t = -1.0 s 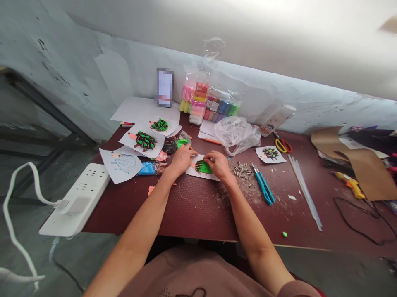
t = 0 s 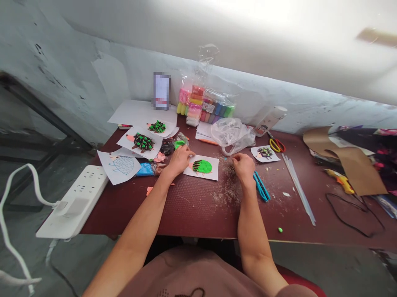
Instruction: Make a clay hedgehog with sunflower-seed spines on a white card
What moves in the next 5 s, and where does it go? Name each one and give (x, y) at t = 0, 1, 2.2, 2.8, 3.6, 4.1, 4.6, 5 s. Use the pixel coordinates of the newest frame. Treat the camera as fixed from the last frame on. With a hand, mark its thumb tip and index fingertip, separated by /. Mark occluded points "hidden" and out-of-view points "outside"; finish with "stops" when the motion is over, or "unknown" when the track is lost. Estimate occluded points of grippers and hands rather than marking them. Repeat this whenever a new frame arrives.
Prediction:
striped sunflower seed: hidden hidden hidden hidden (227, 158) (203, 163) stops
right hand: (234, 159)/(231, 159) (209, 160)/(205, 160) (204, 159)/(201, 161) (224, 157)/(221, 156) (228, 159)/(224, 159) (205, 163)/(202, 163) stops

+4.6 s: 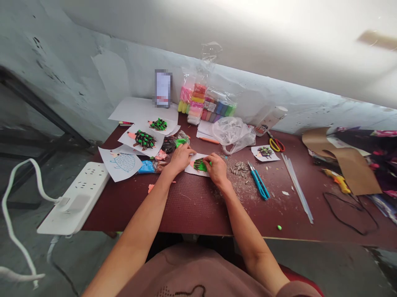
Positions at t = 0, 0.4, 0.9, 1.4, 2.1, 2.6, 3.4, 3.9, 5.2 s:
striped sunflower seed: hidden hidden hidden hidden hidden hidden hidden (231, 166) (207, 162)
right hand: (204, 161)/(201, 162) (204, 161)/(201, 164) (206, 161)/(204, 161) (207, 161)/(203, 162) (204, 160)/(201, 163) (202, 160)/(201, 163) (223, 159)/(220, 159) (232, 166)/(233, 168) (208, 164)/(205, 163)

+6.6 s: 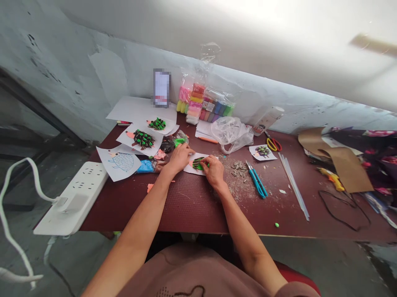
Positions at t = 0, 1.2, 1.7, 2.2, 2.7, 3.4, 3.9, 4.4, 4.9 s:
striped sunflower seed: hidden hidden hidden hidden hidden hidden hidden (231, 174) (216, 166)
right hand: (202, 162)/(198, 163) (205, 163)/(203, 160) (207, 162)/(204, 163) (203, 161)/(200, 162) (201, 161)/(200, 164) (202, 162)/(199, 162) (230, 164)/(227, 165) (233, 174)/(232, 175) (218, 166)/(215, 165)

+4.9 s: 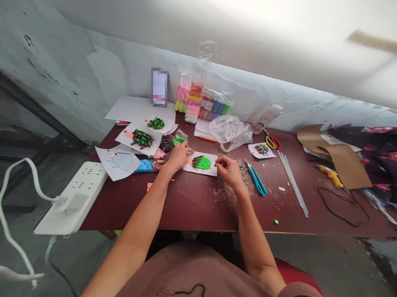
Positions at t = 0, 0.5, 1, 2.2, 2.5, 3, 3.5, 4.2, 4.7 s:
striped sunflower seed: (215, 164) (203, 163) (201, 164) hidden hidden hidden hidden hidden hidden
striped sunflower seed: hidden hidden hidden hidden hidden (231, 162) (205, 164) (201, 164) (200, 165)
right hand: (217, 164)/(214, 163) (205, 164)/(202, 164) (203, 163)/(200, 163) (222, 160)/(219, 159) (234, 164)/(233, 164) (232, 162)/(230, 163) (205, 164)/(204, 165) (203, 164)/(200, 165) (201, 164)/(198, 165)

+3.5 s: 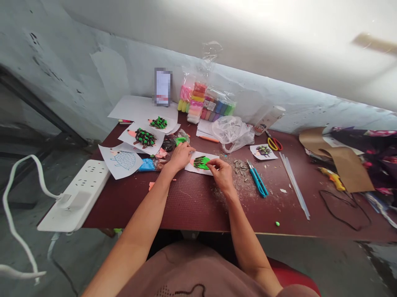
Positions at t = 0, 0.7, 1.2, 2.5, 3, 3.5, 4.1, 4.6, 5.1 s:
striped sunflower seed: hidden hidden hidden (233, 164) (212, 164) (207, 166) (203, 167) (203, 167) hidden
right hand: (207, 164)/(205, 165) (205, 165)/(201, 165) (203, 164)/(200, 165) (236, 164)/(234, 165) (214, 165)/(212, 166) (209, 166)/(207, 166) (205, 167)/(202, 169) (204, 166)/(201, 168) (209, 166)/(206, 167)

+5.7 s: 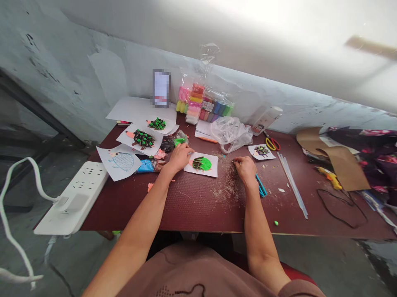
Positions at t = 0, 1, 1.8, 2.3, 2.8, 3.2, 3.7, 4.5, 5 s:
striped sunflower seed: (233, 162) (207, 158) (206, 157) (205, 157) (206, 157) hidden hidden hidden hidden
striped sunflower seed: hidden hidden hidden hidden hidden hidden (232, 170) (205, 158) (206, 159)
right hand: (235, 162)/(233, 160) (209, 158)/(207, 159) (209, 158)/(206, 158) (209, 158)/(205, 159) (208, 158)/(205, 157) (236, 164)/(234, 164) (235, 169)/(234, 171) (208, 159)/(205, 160) (207, 158)/(204, 160)

